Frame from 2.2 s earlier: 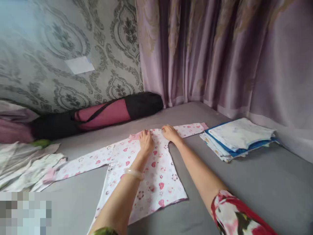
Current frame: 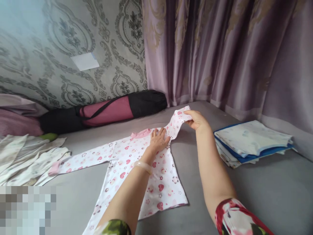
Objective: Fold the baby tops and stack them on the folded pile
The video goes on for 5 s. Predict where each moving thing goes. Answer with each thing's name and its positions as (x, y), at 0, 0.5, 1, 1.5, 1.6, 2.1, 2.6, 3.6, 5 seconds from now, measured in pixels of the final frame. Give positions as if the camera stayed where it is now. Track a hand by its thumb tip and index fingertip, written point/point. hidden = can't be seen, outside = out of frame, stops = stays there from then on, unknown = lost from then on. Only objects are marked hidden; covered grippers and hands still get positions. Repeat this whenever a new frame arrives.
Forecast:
left hand: (169, 137)/(167, 130) (172, 137)/(167, 129) (171, 139)/(168, 128) (134, 139)/(134, 140) (131, 140)/(132, 140) (124, 136)/(133, 137) (133, 142)/(131, 142) (122, 144)/(123, 135) (121, 146)/(122, 144)
right hand: (183, 113)/(183, 111) (170, 115)/(169, 113) (167, 116)/(166, 115) (156, 124)/(156, 123) (152, 127)/(152, 126) (142, 129)/(140, 131) (153, 118)/(145, 124) (150, 137)/(155, 129) (151, 136)/(158, 128)

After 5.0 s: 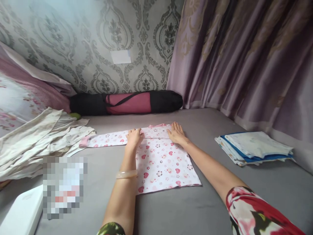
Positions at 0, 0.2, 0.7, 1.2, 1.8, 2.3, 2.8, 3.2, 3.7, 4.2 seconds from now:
left hand: (142, 134)/(142, 132) (141, 134)/(140, 131) (141, 135)/(140, 132) (134, 134)/(133, 132) (109, 137)/(103, 138) (100, 140)/(89, 140) (101, 136)/(98, 136) (89, 128)/(91, 126) unknown
right hand: (168, 130)/(173, 124) (168, 132)/(173, 126) (164, 131)/(168, 126) (156, 135)/(160, 129) (137, 138)/(140, 131) (136, 135)/(137, 134) (130, 138)/(133, 133) (125, 143)/(132, 130) (151, 124)/(149, 127) (170, 125)/(162, 128)

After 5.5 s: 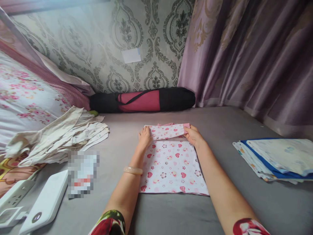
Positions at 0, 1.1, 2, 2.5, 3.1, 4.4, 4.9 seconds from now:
left hand: (148, 137)/(149, 127) (144, 134)/(146, 129) (156, 132)/(154, 128) (147, 131)/(142, 131) (143, 131)/(142, 133) (158, 131)/(155, 125) (158, 133)/(156, 128)
right hand: (182, 128)/(183, 125) (190, 131)/(190, 127) (172, 136)/(174, 129) (186, 132)/(187, 128) (186, 131)/(188, 130) (175, 132)/(177, 126) (178, 132)/(181, 127)

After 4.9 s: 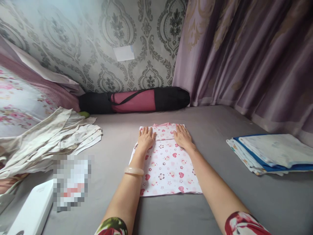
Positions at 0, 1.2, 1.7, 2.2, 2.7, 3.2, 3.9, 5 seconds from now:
left hand: (155, 133)/(152, 129) (154, 138)/(148, 129) (148, 140)/(143, 131) (144, 141)/(140, 133) (142, 142)/(138, 131) unknown
right hand: (175, 132)/(177, 126) (165, 128)/(168, 123) (171, 128)/(176, 123) (149, 132)/(152, 126) (145, 133)/(148, 127) (141, 134)/(141, 128) (164, 132)/(168, 126) (209, 191)/(196, 189)

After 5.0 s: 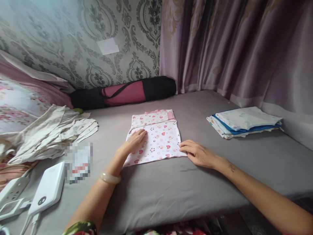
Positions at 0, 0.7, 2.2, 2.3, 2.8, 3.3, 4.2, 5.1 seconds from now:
white baby top with pink hearts: (154, 136) (153, 137) (152, 127) (153, 127) (152, 123) (151, 121) stops
left hand: (146, 137)/(148, 133) (176, 170)/(179, 156) (119, 139)/(121, 140) (122, 131)/(122, 133) (126, 118)/(128, 118) (128, 114)/(128, 116) (132, 123)/(128, 126) (145, 118)/(143, 117)
right hand: (188, 152)/(179, 153) (186, 156)/(183, 158) (184, 134)/(183, 135) (182, 127)/(180, 129) (172, 111)/(172, 111) (170, 108)/(172, 110) (175, 113)/(176, 116) (155, 115)/(157, 112)

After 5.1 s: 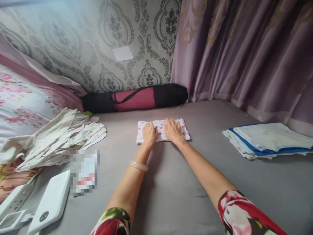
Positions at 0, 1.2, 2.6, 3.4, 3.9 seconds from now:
left hand: (155, 127)/(153, 126) (156, 128)/(154, 124) (153, 127)/(149, 123) (149, 126)/(145, 123) (150, 127)/(147, 125)
right hand: (166, 125)/(167, 121) (159, 129)/(157, 123) (168, 125)/(170, 120) (175, 124)/(176, 119) (177, 124)/(178, 120)

